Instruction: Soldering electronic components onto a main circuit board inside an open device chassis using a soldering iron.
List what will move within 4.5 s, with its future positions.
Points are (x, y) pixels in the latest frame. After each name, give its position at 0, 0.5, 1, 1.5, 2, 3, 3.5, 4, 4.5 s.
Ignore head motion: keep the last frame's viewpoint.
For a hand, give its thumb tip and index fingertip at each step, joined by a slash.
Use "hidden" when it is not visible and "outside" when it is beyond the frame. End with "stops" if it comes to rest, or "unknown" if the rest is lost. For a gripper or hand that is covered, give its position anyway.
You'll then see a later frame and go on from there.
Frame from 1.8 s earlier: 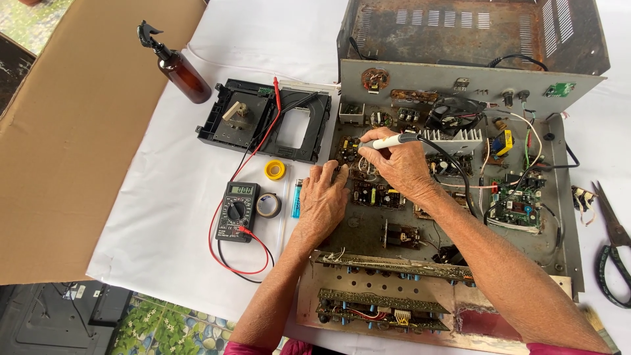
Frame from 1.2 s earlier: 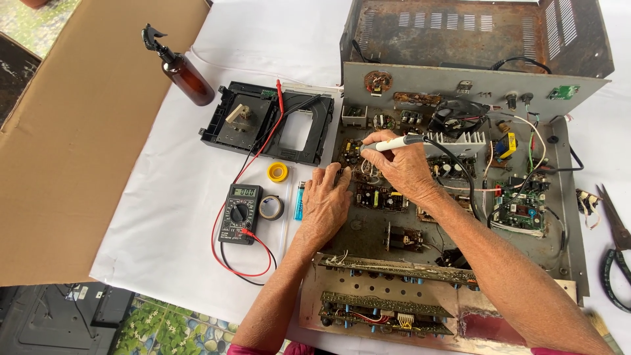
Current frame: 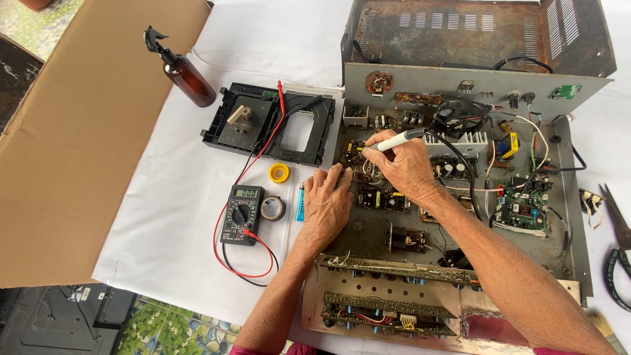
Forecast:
white-handled soldering iron: (387, 144) (390, 144) (381, 151) (395, 138) (383, 147) (386, 140) (397, 132) (386, 128) (405, 107)
right hand: (365, 148)/(370, 145) (368, 148)/(371, 144) (362, 159)/(364, 151) (373, 141)/(375, 140) (364, 148)/(366, 139) (368, 144)/(371, 135) (376, 133)/(379, 128) (365, 133)/(369, 131) (373, 110)/(382, 117)

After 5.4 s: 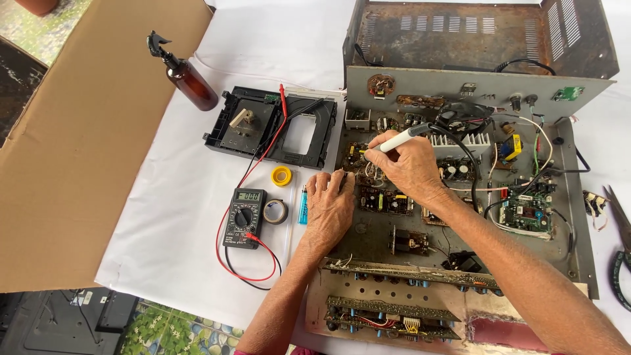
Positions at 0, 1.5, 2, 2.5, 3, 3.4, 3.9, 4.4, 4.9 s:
white-handled soldering iron: (391, 143) (500, 174) (531, 185) (543, 189) (435, 175) (423, 190) (489, 238) (515, 236) (471, 232)
left hand: (352, 196)/(352, 176) (344, 177)/(350, 170) (344, 176)/(349, 171) (344, 176)/(350, 176) (342, 176)/(347, 170) (324, 218)/(323, 200) (326, 232)/(327, 217) stops
right hand: (368, 152)/(371, 147) (462, 179)/(458, 167) (493, 184)/(489, 175) (502, 187)/(498, 176) (405, 183)/(404, 169) (398, 194)/(397, 179) (452, 234)/(453, 216) (493, 229)/(494, 215) (450, 232)/(444, 215)

